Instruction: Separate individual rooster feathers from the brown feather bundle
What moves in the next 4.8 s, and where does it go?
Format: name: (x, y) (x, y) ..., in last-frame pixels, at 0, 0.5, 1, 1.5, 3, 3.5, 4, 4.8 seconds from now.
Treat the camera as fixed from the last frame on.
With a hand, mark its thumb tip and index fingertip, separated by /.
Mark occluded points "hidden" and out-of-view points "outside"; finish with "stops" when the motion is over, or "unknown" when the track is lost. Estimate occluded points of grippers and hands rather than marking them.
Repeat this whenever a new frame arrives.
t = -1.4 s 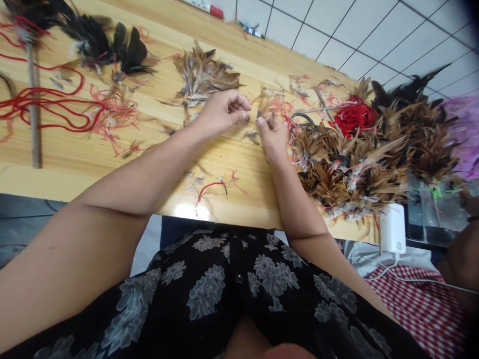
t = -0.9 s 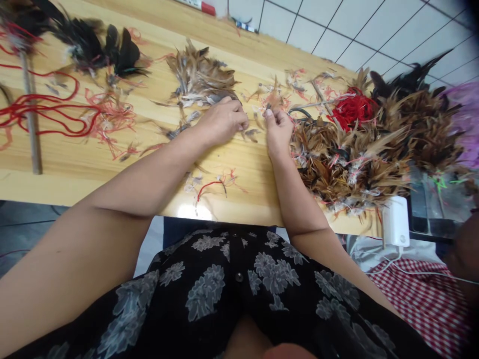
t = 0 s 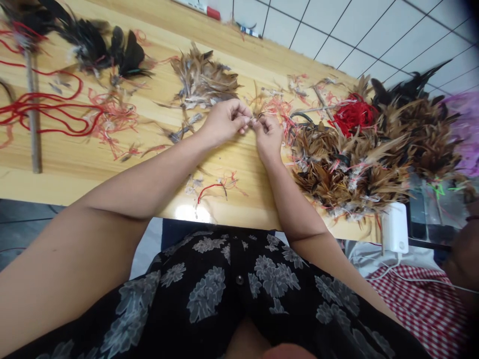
small bunch of brown rooster feathers: (257, 109) (260, 110) (258, 113) (248, 107) (275, 98) (255, 99) (254, 104) (258, 103)
left hand: (250, 117)/(245, 118) (247, 121)/(249, 124) (249, 127)/(248, 126) (249, 114)/(237, 117) (243, 122)/(244, 119) (234, 112)/(237, 110) (242, 113)/(244, 117) (249, 120)/(245, 119)
right hand: (247, 110)/(250, 126) (246, 110)/(250, 129) (249, 121)/(249, 132) (236, 112)/(243, 126) (265, 102)/(255, 111) (246, 104)/(250, 114) (241, 110)/(253, 124) (251, 115)/(251, 123)

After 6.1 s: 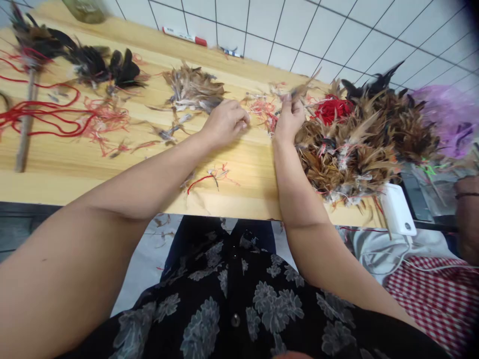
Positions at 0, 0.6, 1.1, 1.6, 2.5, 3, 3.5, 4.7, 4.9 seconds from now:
small bunch of brown rooster feathers: (299, 92) (275, 96) (273, 102) (261, 102) (234, 108) (234, 109) (236, 109) (233, 104) (214, 90)
left hand: (242, 126)/(245, 126) (227, 108)/(229, 108) (236, 119)/(244, 120) (225, 113)/(226, 112) (229, 123)/(223, 112) (184, 103)/(178, 103) (186, 107)/(178, 105) (194, 104)/(186, 104) (204, 111)/(192, 111)
right hand: (289, 83)/(274, 100) (269, 101)/(262, 111) (266, 106)/(261, 116) (257, 109)/(254, 119) (211, 112)/(234, 131) (219, 111)/(232, 129) (221, 109)/(234, 129) (217, 103)/(232, 125) (203, 103)/(219, 120)

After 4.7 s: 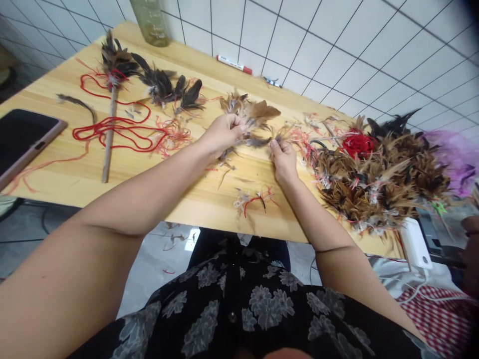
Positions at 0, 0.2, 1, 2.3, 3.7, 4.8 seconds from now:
small bunch of brown rooster feathers: (279, 135) (266, 122) (262, 125) (274, 129) (309, 121) (266, 119)
left hand: (243, 130)/(242, 132) (253, 137)/(249, 140) (259, 143)/(252, 143) unknown
right hand: (268, 134)/(272, 150) (252, 130)/(261, 144) (244, 124)/(250, 141) (246, 129)/(259, 140) (286, 115)/(285, 130) (259, 124)/(261, 141)

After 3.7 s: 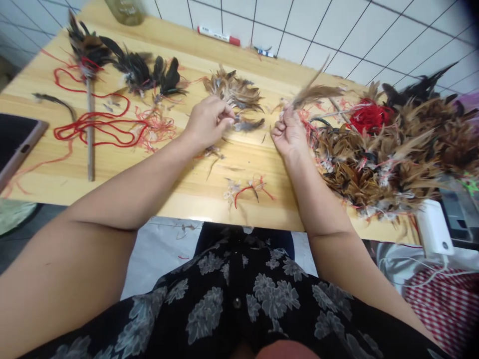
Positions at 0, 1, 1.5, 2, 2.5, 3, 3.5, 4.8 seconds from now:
small bunch of brown rooster feathers: (307, 95) (257, 98) (256, 102) (251, 102) (268, 98) stops
left hand: (238, 120)/(230, 120) (245, 123)/(240, 119) (247, 122)/(240, 121) (242, 124)/(238, 122) (228, 117)/(225, 114) (230, 121)/(226, 121) (251, 107)/(233, 117) (238, 128)/(234, 114)
right hand: (279, 90)/(280, 109) (249, 105)/(254, 125) (239, 109)/(252, 130) (232, 119)/(252, 134) (246, 108)/(263, 121) (247, 105)/(261, 123) (246, 104)/(261, 125) (245, 109)/(260, 123)

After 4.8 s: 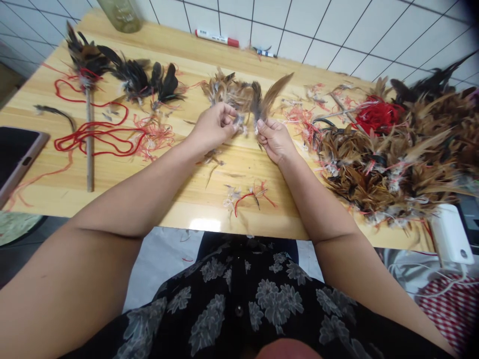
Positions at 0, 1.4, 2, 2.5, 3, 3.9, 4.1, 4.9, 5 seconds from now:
small bunch of brown rooster feathers: (265, 102) (253, 113) (274, 99) (270, 100) (266, 101) (259, 111) (252, 108) (242, 107) (240, 110)
left hand: (238, 132)/(233, 118) (241, 133)/(236, 126) (233, 134)/(232, 128) (241, 148)/(236, 143) (245, 120)/(234, 119) (242, 132)/(242, 128) (247, 131)/(239, 127) (250, 136)/(241, 126) (250, 138)/(242, 125)
right hand: (243, 113)/(260, 126) (231, 122)/(248, 135) (248, 107)/(263, 124) unknown

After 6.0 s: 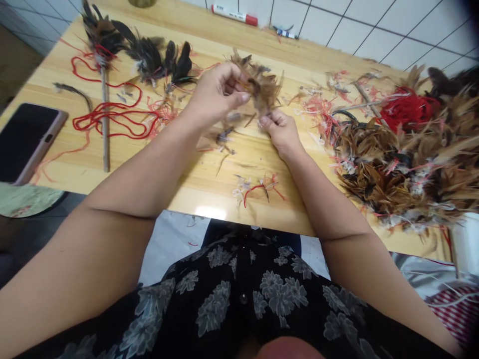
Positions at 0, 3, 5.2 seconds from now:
left hand: (242, 104)/(244, 93) (257, 118)/(254, 111) (233, 105)/(236, 101)

